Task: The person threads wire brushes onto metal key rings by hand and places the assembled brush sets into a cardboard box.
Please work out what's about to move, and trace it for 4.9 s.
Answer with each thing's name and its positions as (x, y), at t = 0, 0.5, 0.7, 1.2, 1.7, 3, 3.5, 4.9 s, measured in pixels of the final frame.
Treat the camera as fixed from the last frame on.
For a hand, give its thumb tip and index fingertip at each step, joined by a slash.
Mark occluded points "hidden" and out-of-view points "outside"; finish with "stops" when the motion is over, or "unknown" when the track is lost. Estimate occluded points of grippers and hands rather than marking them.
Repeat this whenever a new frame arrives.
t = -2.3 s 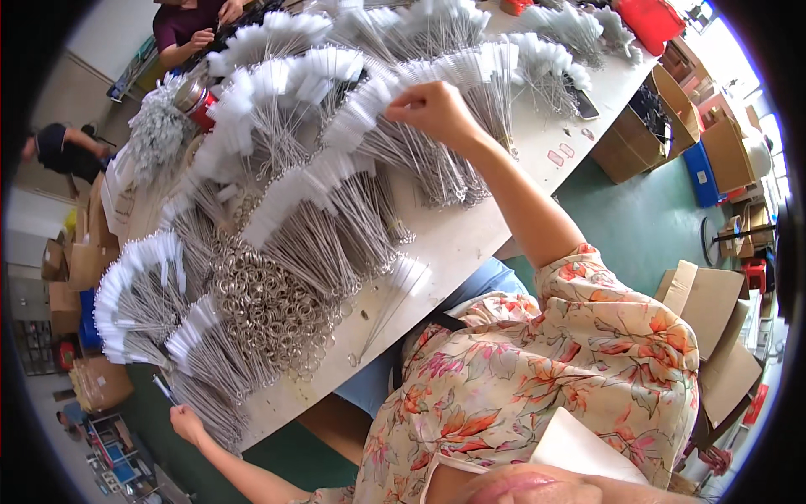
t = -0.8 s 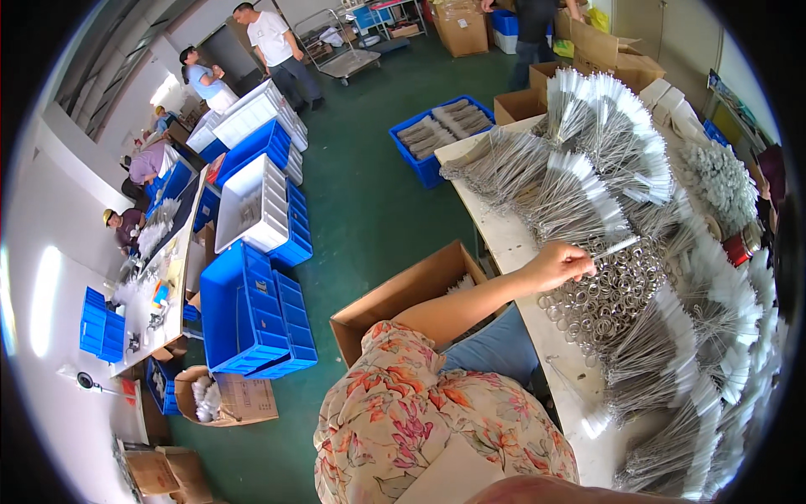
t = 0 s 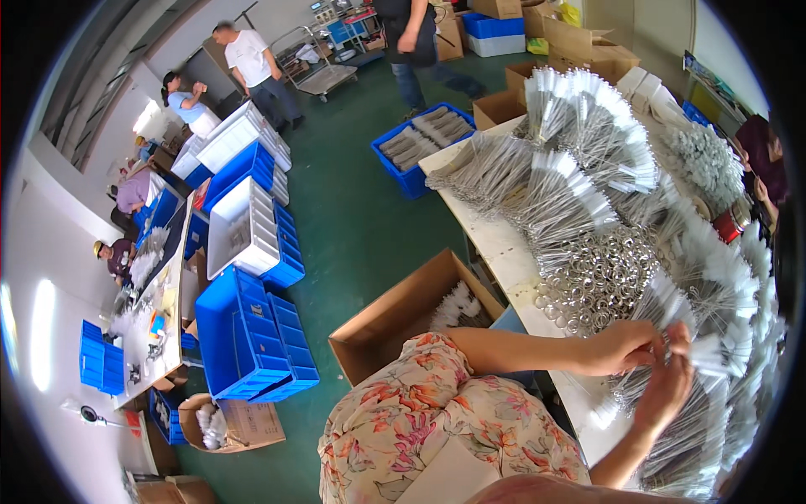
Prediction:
bunch of small white-bristled wire brushes: (680, 352) (659, 337) (651, 325) (657, 327) (585, 333) hidden (581, 413) (594, 339)
set of white-bristled wire brushes: (594, 401) (594, 401) (594, 401) (594, 401) (594, 401) hidden (592, 389) (604, 339)
metal key ring: hidden hidden hidden hidden hidden hidden (562, 352) (612, 331)
left hand: (651, 350)/(658, 342) (639, 338)/(634, 342) (637, 349)/(632, 341) (638, 364)/(633, 361) (616, 320)/(624, 312) (592, 379)/(607, 368) (551, 353)/(549, 348) (594, 325)/(615, 314)
right hand: (671, 351)/(675, 335) (660, 339)/(654, 320) (661, 347)/(657, 327) (652, 340)/(652, 318) (640, 317)/(623, 301) (603, 379)/(590, 381) (596, 424)/(597, 421) (600, 345)/(596, 341)

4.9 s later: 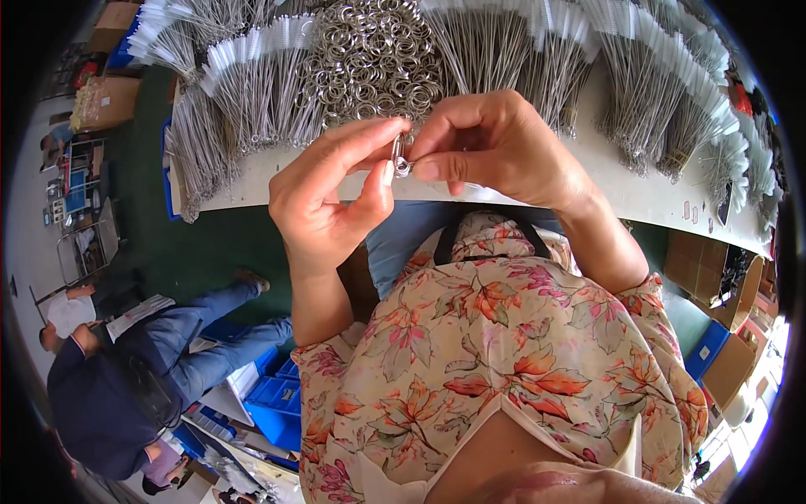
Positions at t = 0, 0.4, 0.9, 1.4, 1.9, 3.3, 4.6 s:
bunch of small white-bristled wire brushes: (404, 170) (421, 188) (412, 203) (377, 193) (348, 190) hidden hidden
set of white-bristled wire brushes: (404, 170) (421, 188) (412, 196) (381, 191) (355, 185) hidden hidden
metal key ring: (398, 151) (383, 158) (388, 152) (348, 145) (339, 190) hidden hidden
left hand: (385, 157)/(385, 115) (366, 141)/(379, 139) (368, 148)/(380, 141) (330, 144)/(348, 140) (332, 199)/(334, 183) (227, 15)/(221, 6) outside
right hand: (422, 165)/(415, 161) (424, 167)/(412, 161) (414, 159)/(405, 152) (388, 177)/(390, 159) (367, 162)/(366, 183) (499, 11)/(496, 9) unknown

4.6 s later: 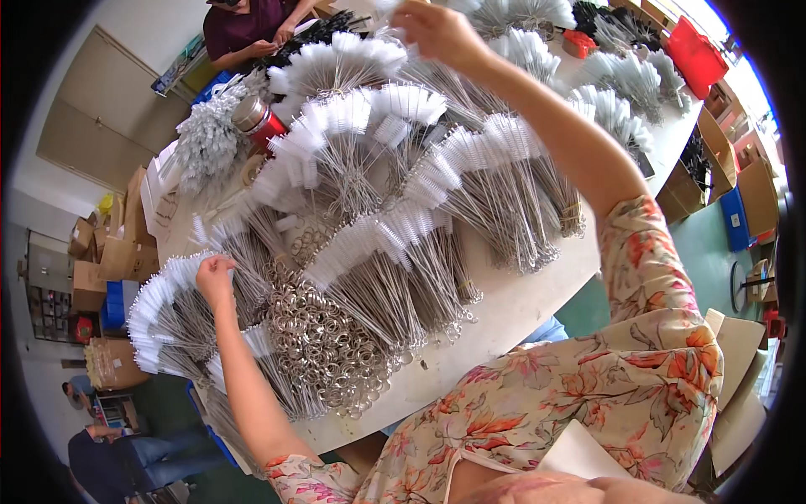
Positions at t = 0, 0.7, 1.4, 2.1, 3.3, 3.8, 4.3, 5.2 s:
set of white-bristled wire brushes: (388, 13) (467, 29) (448, 7) (399, 352) (524, 272) (438, 342) (455, 357) (376, 402)
metal key ring: hidden hidden hidden hidden (360, 356) (378, 370) (399, 398) (367, 411)
left hand: (221, 256)/(224, 257) (199, 372)/(196, 359) (304, 403)/(310, 386) (382, 370)/(367, 365) (378, 357)/(370, 360) (375, 365)/(373, 361) (387, 386)/(389, 377) (370, 414)/(353, 403)
right hand: (404, 29)/(395, 21) (468, 47)/(466, 48) (441, 13)/(426, 13) (346, 318)/(338, 335) (495, 326)/(495, 328) (426, 362)/(428, 362) (412, 405)/(402, 404) (376, 407)/(376, 407)

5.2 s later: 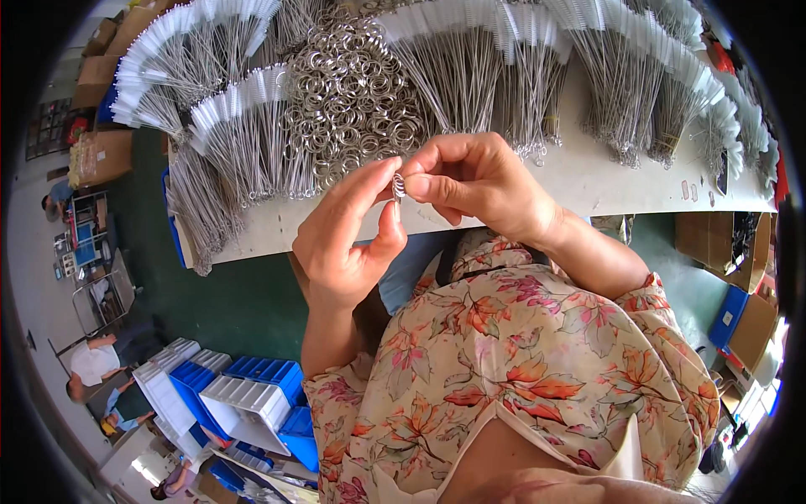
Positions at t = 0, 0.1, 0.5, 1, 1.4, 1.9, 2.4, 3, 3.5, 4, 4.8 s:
set of white-bristled wire brushes: (402, 189) (401, 191) (399, 208) (497, 186) (490, 193) stops
metal key ring: (397, 184) (396, 186) (388, 193) (419, 221) (423, 222) (423, 222) (423, 222) (423, 222) hidden hidden hidden
bunch of small white-bristled wire brushes: hidden hidden hidden hidden hidden hidden (172, 196) (136, 186) (219, 154) (366, 72) (433, 62)
left hand: (392, 197)/(384, 163) (390, 199)/(384, 164) (381, 200)/(383, 163) (254, 117)/(239, 118) (250, 123)/(249, 130) (216, 164)/(222, 163) (191, 210)/(187, 212) (149, 200)/(148, 195) (217, 162)/(236, 156) (409, 123)/(423, 106) (428, 154)/(375, 80)
right hand: (413, 183)/(407, 189) (411, 186)/(407, 189) (412, 206)/(410, 202) (441, 220)/(429, 215) (530, 63)/(540, 52) (624, 29)/(618, 29) (643, 65)/(645, 63) (739, 111)/(732, 105) (704, 90)/(706, 91) unknown

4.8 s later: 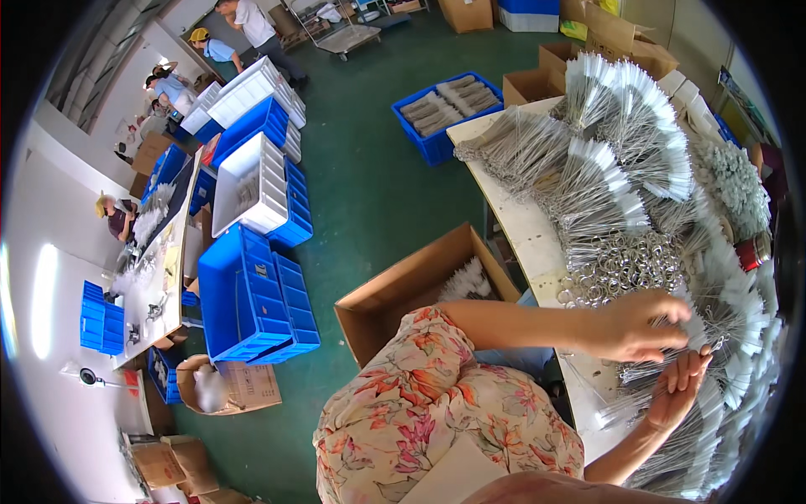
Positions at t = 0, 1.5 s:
bunch of small white-bristled wire brushes: (686, 340) (589, 408)
left hand: (665, 359)/(685, 320) (568, 345)/(568, 344)
right hand: (701, 358)/(696, 350) (585, 404)/(587, 400)

